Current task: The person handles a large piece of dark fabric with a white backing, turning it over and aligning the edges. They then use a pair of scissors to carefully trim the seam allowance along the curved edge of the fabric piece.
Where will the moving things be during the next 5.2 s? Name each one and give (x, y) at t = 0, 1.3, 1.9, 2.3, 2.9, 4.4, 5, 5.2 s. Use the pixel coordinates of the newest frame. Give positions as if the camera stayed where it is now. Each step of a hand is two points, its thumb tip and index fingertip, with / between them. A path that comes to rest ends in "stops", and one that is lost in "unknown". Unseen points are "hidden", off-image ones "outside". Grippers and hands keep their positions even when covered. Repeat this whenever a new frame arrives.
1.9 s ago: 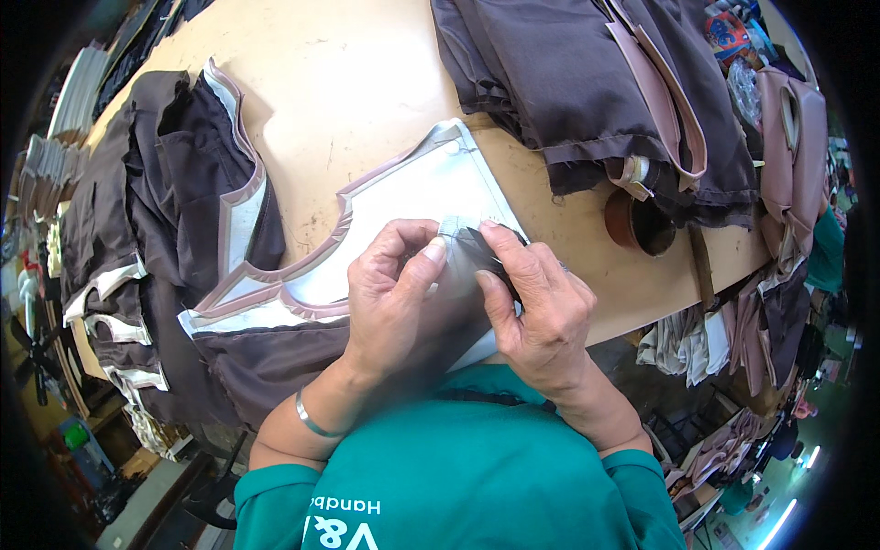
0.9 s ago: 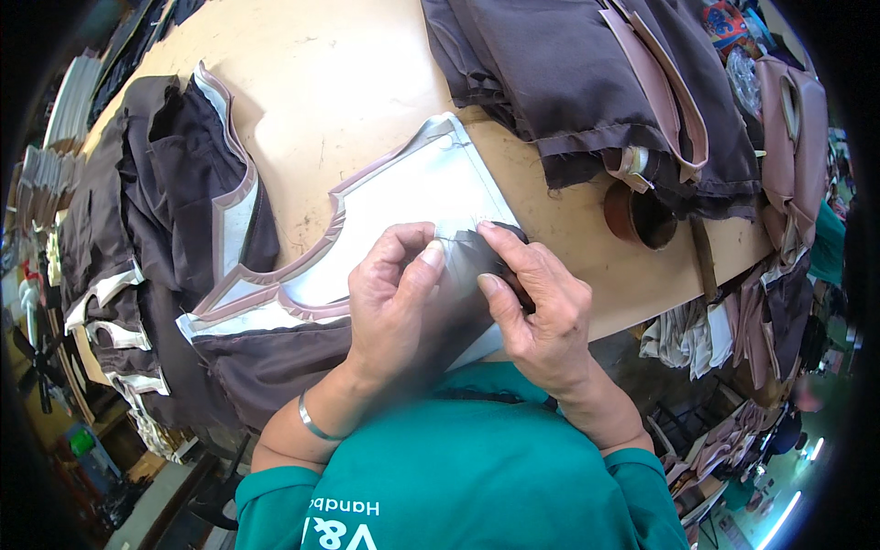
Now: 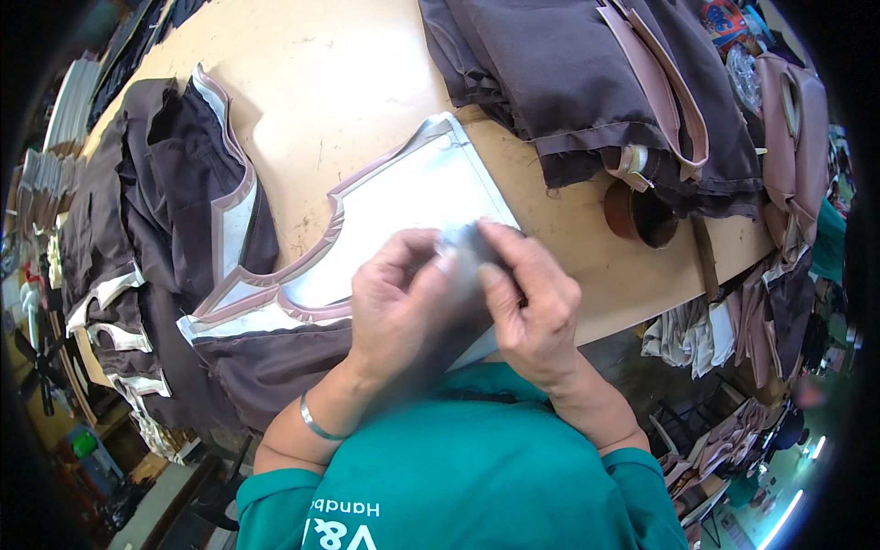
dark fabric piece with white backing and pink trim: (357, 247) (369, 254) (371, 255) (374, 256) (368, 265) (284, 313) (294, 306) (297, 305)
black thread snips: (495, 258) (495, 273) (516, 286) (510, 280) (568, 258) (368, 335) (379, 333) (380, 331)
left hand: (457, 274)/(460, 253) (468, 269)/(474, 254) (464, 273)/(469, 249) (465, 278)/(475, 262) (491, 289)/(480, 267) (313, 354)/(336, 309) (326, 345)/(357, 318) (327, 343)/(362, 320)
right hand: (496, 257)/(503, 206) (497, 287)/(503, 238) (510, 301)/(519, 250) (504, 287)/(513, 244) (550, 286)/(520, 254) (377, 349)/(327, 309) (393, 339)/(346, 307) (387, 342)/(349, 305)

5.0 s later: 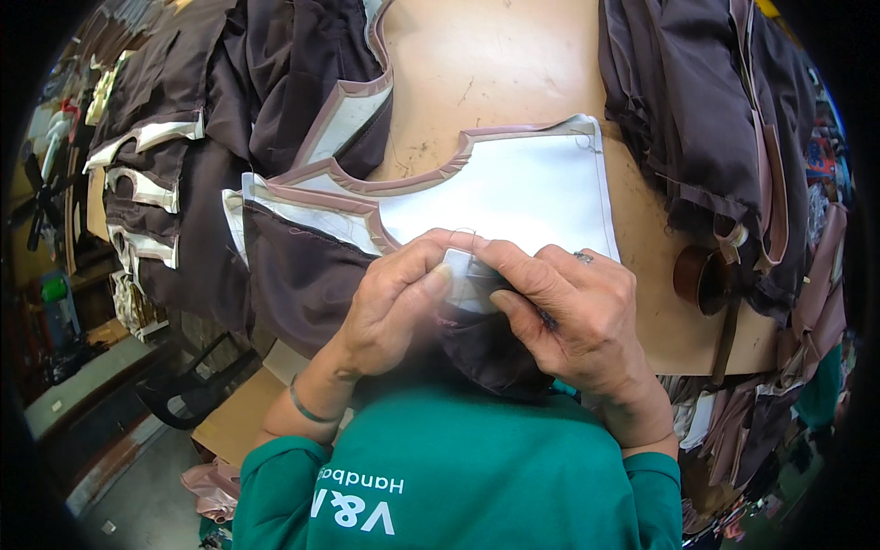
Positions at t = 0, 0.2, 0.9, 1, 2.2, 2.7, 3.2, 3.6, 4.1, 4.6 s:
dark fabric piece with white backing and pink trim: (415, 220) (418, 220) (423, 225) (424, 225) (436, 232) (444, 238) (442, 236) (440, 232) (441, 232) (465, 248)
black thread snips: (503, 283) (502, 282) (524, 289) (523, 291) (582, 319) (553, 321) (538, 310) (512, 297) (586, 287) (604, 353)
left hand: (432, 275)/(470, 261) (435, 273)/(475, 264) (460, 278)/(500, 266) (459, 277)/(498, 266) (502, 285)/(519, 296) (483, 314)/(514, 301) (476, 308)/(512, 269) (479, 305)/(514, 270) (502, 313)/(523, 309) (541, 346)/(554, 340)
right hand: (507, 295)/(489, 244) (497, 296)/(486, 243) (516, 303)/(512, 245) (518, 305)/(511, 249) (522, 347)/(551, 290) (529, 335)/(535, 277) (518, 317)/(518, 264) (522, 312)/(513, 258) (545, 307)/(546, 256) (555, 360)/(579, 333)

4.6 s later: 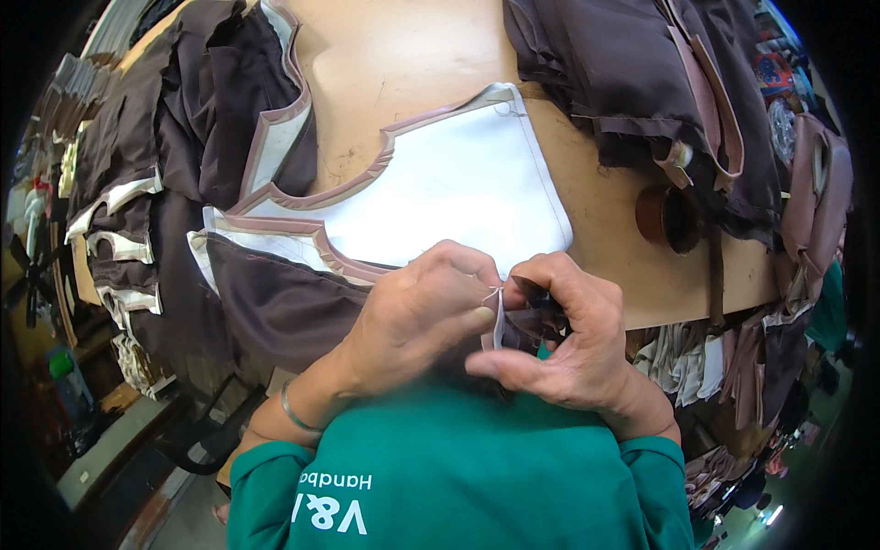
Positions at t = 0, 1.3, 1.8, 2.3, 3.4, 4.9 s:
dark fabric piece with white backing and pink trim: (374, 234) (356, 213) (349, 210) (351, 206) (362, 216) (367, 219)
black thread snips: (542, 308) (470, 298) (440, 229) (446, 222) (470, 240) (492, 247)
left hand: (476, 314)/(488, 305) (372, 273)/(374, 246) (398, 239)/(410, 221) (401, 230)/(414, 219) (430, 245)/(443, 232) (443, 248)/(462, 243)
right hand: (491, 326)/(508, 292) (432, 331)/(411, 270) (451, 249)/(434, 198) (462, 241)/(443, 195) (483, 258)/(466, 211) (491, 266)/(478, 214)

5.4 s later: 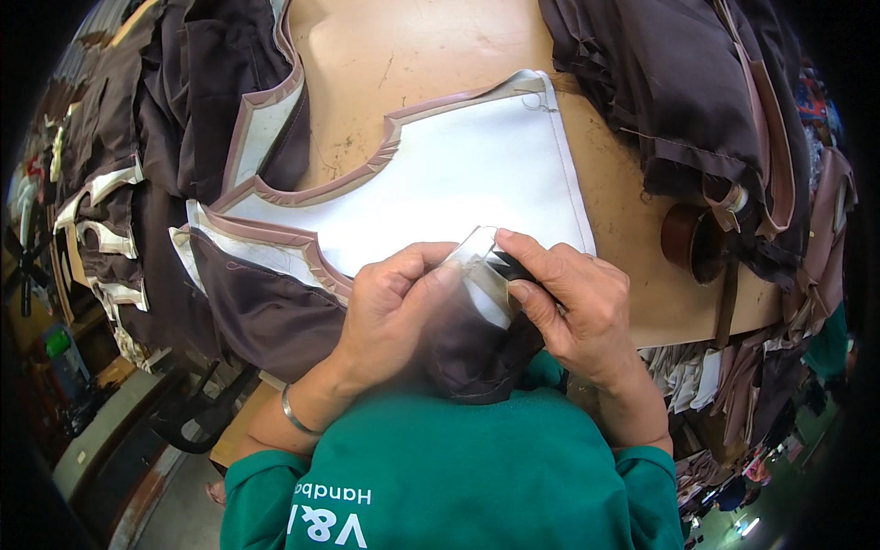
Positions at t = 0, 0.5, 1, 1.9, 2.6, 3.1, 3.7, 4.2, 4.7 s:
dark fabric piece with white backing and pink trim: (366, 231) (368, 230) (368, 232) (371, 233) (372, 233) (371, 233) (361, 248) (381, 277) (379, 273)
black thread snips: (513, 269) (516, 274) (493, 267) (506, 269) (510, 272) (538, 281) (521, 342) (580, 364) (563, 347)
left hand: (448, 268)/(470, 255) (449, 271)/(470, 251) (469, 289)/(484, 275) (452, 279)/(472, 259) (452, 278)/(470, 256) (465, 283)/(481, 261) (438, 325)/(456, 313) (523, 372)/(524, 355) (509, 351)/(515, 341)
right hand: (510, 290)/(504, 234) (512, 293)/(506, 237) (496, 285)/(495, 234) (511, 285)/(506, 239) (515, 291)/(513, 238) (506, 299)/(504, 226) (476, 343)/(490, 327) (523, 374)/(547, 345) (522, 358)/(543, 331)

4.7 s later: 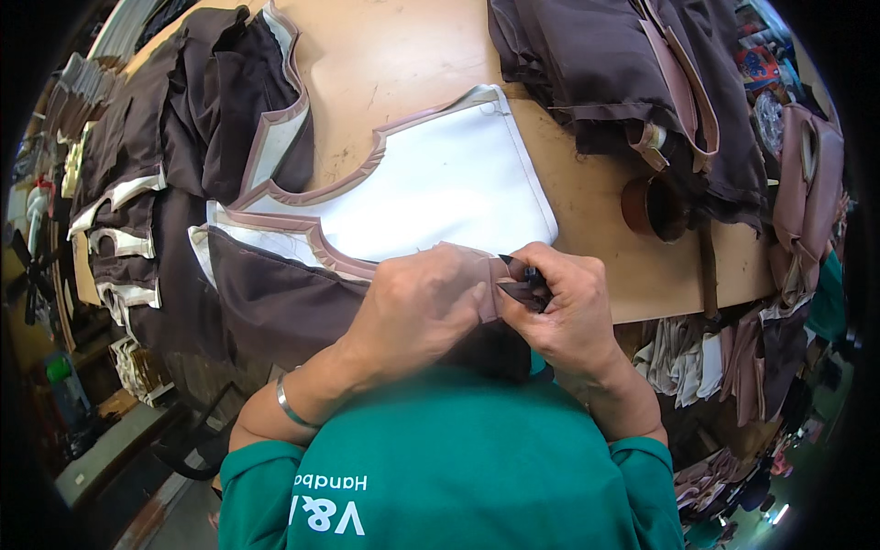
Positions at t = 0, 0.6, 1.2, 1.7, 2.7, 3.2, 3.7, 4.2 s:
dark fabric piece with white backing and pink trim: (369, 230) (368, 221) (410, 207) (414, 206) (420, 210) stops
black thread snips: (528, 286) (528, 255) (540, 252) (542, 249) (545, 255) (544, 256) (576, 264) (559, 261)
left hand: (478, 288)/(483, 280) (473, 272)/(464, 266) (511, 256)/(511, 244) (519, 251)/(515, 253) (520, 259)/(521, 258) (521, 260)/(523, 261) (527, 269)/(525, 268) (519, 267)/(515, 258)
right hand: (494, 301)/(508, 272) (494, 258)/(500, 262) (554, 279)/(555, 228) (568, 278)/(562, 229) (571, 283)/(568, 239) (577, 287)/(569, 241) (573, 285)/(581, 246) (534, 271)/(543, 252)

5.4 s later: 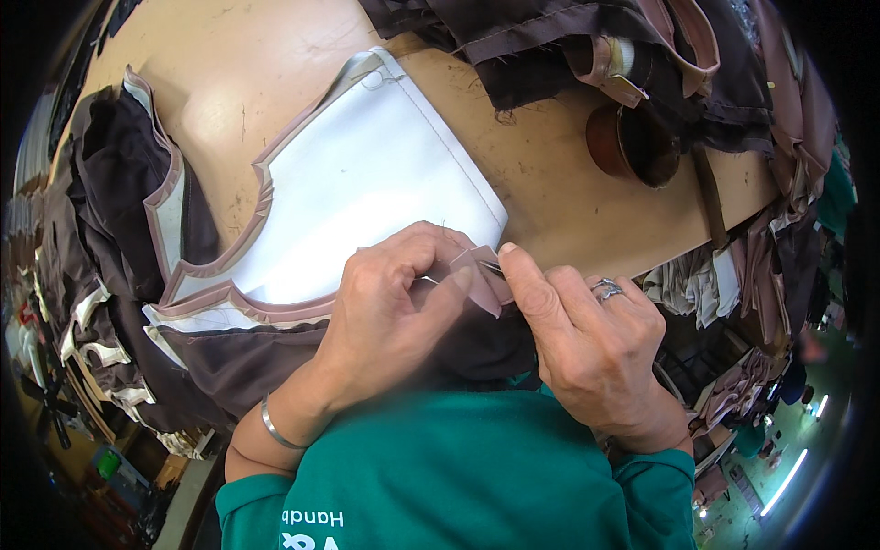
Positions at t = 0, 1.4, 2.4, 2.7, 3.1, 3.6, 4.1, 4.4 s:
black thread snips: (495, 269) (491, 265) (490, 262) (552, 278) (525, 256) (527, 242) (498, 269) (497, 268)
right hand: (548, 300)/(522, 248) (520, 296)/(516, 248) (528, 290)/(519, 246) (536, 300)/(538, 241) (485, 272)/(484, 212) (508, 263)/(515, 207) (548, 299)/(525, 246) (548, 297)/(527, 245)

